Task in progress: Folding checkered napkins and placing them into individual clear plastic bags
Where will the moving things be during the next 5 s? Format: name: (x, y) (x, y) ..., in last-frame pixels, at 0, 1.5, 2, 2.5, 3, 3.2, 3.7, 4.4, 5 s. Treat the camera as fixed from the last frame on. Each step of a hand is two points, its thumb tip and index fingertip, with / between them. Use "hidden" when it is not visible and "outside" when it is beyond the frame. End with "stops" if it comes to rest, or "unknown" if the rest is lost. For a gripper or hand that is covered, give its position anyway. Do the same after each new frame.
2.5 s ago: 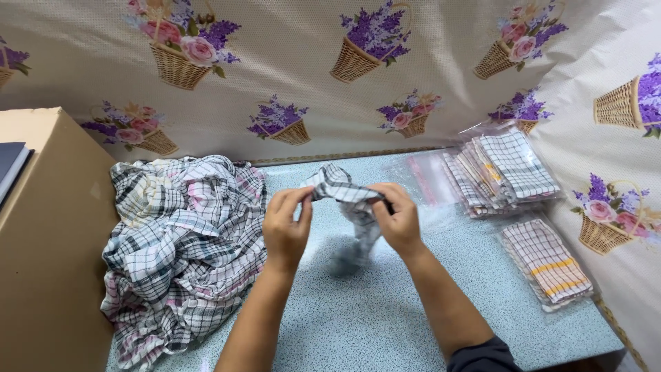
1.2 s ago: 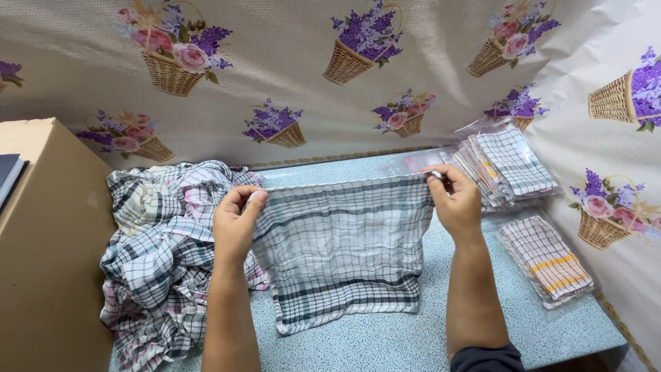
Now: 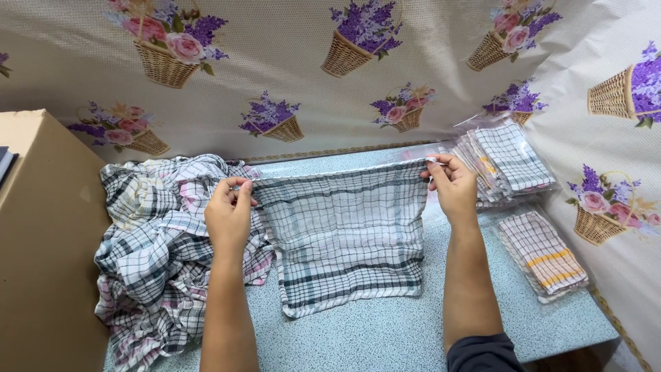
white and dark green checkered napkin: (344, 236) (340, 257) (314, 304) (339, 279) (334, 264) (336, 265) (334, 276) (359, 186) (335, 206)
left hand: (248, 184)/(250, 184) (330, 230)/(332, 212) (300, 234)/(305, 220) (264, 234)/(275, 212) (239, 210)/(235, 197) (246, 205)/(240, 195) (248, 237)/(240, 201) (257, 202)/(259, 203) (301, 220)/(307, 209)
right hand: (430, 162)/(429, 158) (370, 250)/(383, 246) (372, 236)/(353, 208) (390, 259)/(386, 249) (420, 196)/(427, 200) (424, 194)/(428, 207) (431, 251)/(419, 235) (465, 177)/(469, 177) (363, 214)/(354, 210)

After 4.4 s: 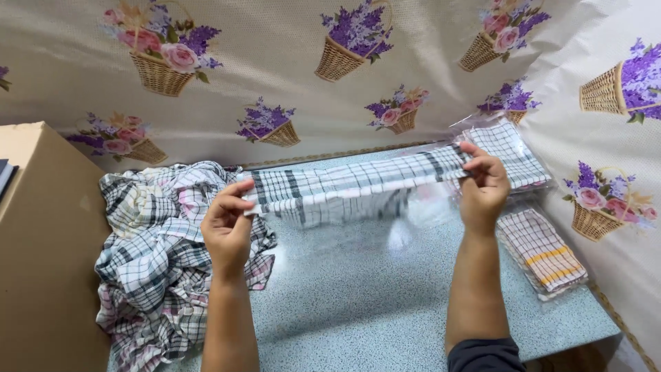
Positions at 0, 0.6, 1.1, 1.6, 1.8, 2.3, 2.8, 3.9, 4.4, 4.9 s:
white and dark green checkered napkin: (353, 188) (332, 209) (334, 199) (334, 199) (334, 199) (336, 200) (345, 233) (343, 255) (343, 254) (341, 240)
left hand: (254, 207)/(255, 208) (298, 224)/(305, 212) (316, 215)/(312, 199) (313, 208)/(311, 193) (315, 208)/(312, 193) (315, 192)/(306, 187) (320, 190)/(306, 183) (303, 195)/(296, 181) (313, 188)/(310, 185) (303, 189)/(303, 182)
right hand: (459, 176)/(461, 176) (359, 216)/(351, 212) (318, 225)/(320, 206) (316, 238)/(319, 206) (314, 239)/(320, 205) (316, 262)/(323, 215) (340, 336)/(328, 280) (329, 204)/(326, 198) (322, 193)/(323, 193) (346, 187)/(342, 168)

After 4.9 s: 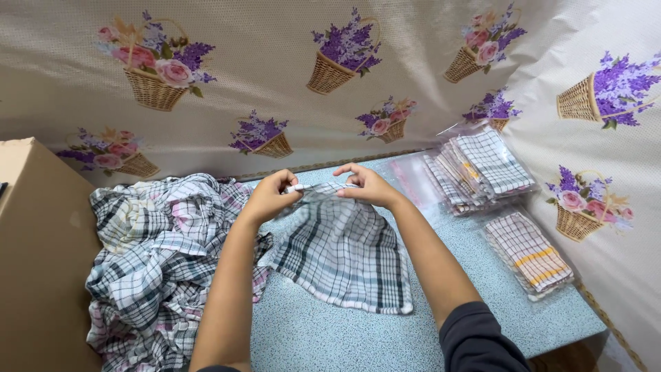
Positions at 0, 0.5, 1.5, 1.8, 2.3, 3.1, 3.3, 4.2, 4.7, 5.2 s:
white and dark green checkered napkin: (337, 248) (340, 253) (339, 244) (340, 238) (334, 212) (338, 221) (338, 222) (336, 222) (331, 229) (331, 229)
left hand: (297, 198)/(298, 191) (325, 213)/(324, 206) (270, 216)/(269, 214) (251, 205)/(255, 192) (276, 174)/(276, 160) (321, 203)/(309, 188) (319, 201)/(304, 191) (322, 208)/(295, 191) (314, 217)/(299, 202) (320, 203)/(300, 187)
right hand: (340, 195)/(335, 176) (332, 200)/(319, 169) (389, 194)/(395, 193) (408, 184)/(410, 185) (378, 160)/(378, 146) (326, 202)/(334, 187) (340, 198)/(353, 182) (352, 191)/(369, 175) (342, 199)/(350, 181) (332, 211)/(343, 184)

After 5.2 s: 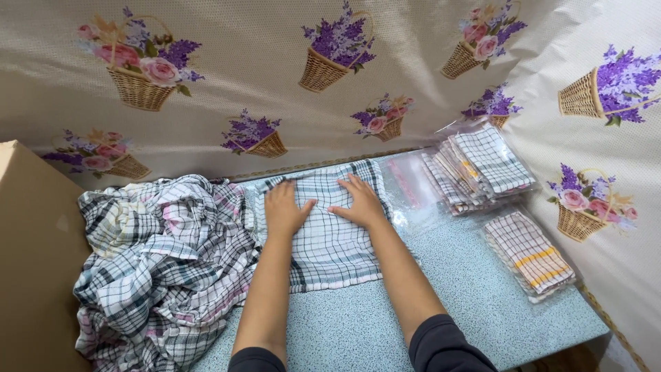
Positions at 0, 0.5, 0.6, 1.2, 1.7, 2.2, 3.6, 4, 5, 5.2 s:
white and dark green checkered napkin: (326, 227) (325, 230) (324, 229) (326, 229) (330, 221) (334, 224) (324, 216) (325, 214) (330, 207) (329, 207)
left hand: (314, 201)/(295, 185) (301, 194)/(273, 182) (302, 196)/(272, 182) (298, 193)/(270, 178) (311, 211)/(301, 197) (315, 211)/(300, 196) (340, 283)/(344, 280) (347, 261)/(350, 260) (302, 223)/(308, 215) (281, 223)/(289, 217)
right hand: (327, 209)/(338, 181) (335, 189)/(346, 176) (334, 190)/(348, 174) (341, 180)/(355, 166) (313, 211)/(317, 197) (355, 203)/(367, 188) (360, 207)/(357, 204) (361, 208)/(364, 212) (373, 213)/(367, 212) (385, 212)/(381, 211)

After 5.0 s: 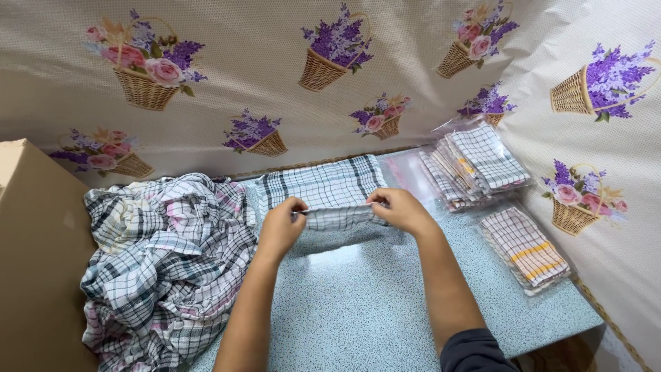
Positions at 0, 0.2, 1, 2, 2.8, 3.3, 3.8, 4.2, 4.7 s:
white and dark green checkered napkin: (330, 205) (330, 205) (337, 240) (335, 236) (317, 204) (317, 210) (318, 204) (318, 211) (319, 226)
left hand: (303, 221)/(309, 213) (283, 220)/(291, 215) (277, 235)/(277, 235) (269, 223)/(273, 221) (221, 197)/(216, 190) (230, 201)/(221, 192) (222, 200)/(222, 196) (213, 196)/(214, 188) (212, 200)/(205, 187)
right hand: (373, 210)/(368, 209) (385, 209)/(381, 208) (380, 209)/(379, 203) (380, 201)/(381, 198) (393, 206)/(394, 196) (405, 187)/(407, 181) (408, 178)/(410, 176) (409, 187)/(410, 179) (404, 213)/(399, 207)

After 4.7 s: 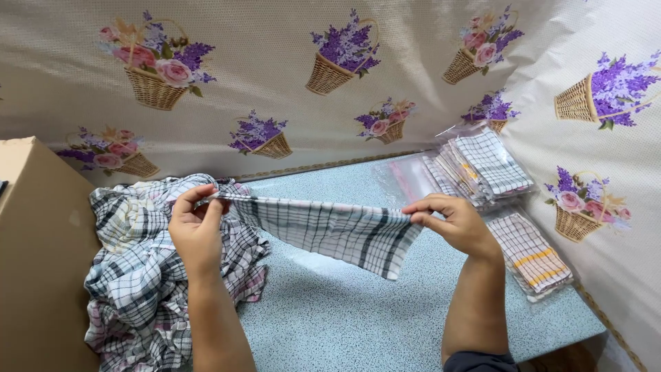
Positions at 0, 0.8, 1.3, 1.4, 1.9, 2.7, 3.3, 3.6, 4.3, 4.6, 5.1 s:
white and dark green checkered napkin: (325, 229) (326, 218) (344, 229) (344, 228) (346, 239) (338, 231) (341, 231) (342, 230) (337, 230) (335, 234) (329, 231)
left hand: (219, 201)/(213, 188) (230, 200)/(224, 197) (261, 218)/(257, 200) (270, 215)/(268, 199) (326, 231)/(325, 221) (313, 222)/(304, 206) (334, 233)/(328, 216) (326, 226)/(311, 210) (298, 221)/(285, 208) (281, 224)/(277, 218) (275, 207)/(270, 204)
right hand: (411, 218)/(406, 211) (420, 194)/(419, 188) (417, 176)/(417, 170) (410, 179)/(409, 173) (331, 221)/(327, 212) (351, 211)/(356, 195) (336, 219)/(337, 206) (347, 216)/(351, 220) (355, 207)/(351, 214) (351, 213)/(355, 218) (335, 226)/(332, 222)

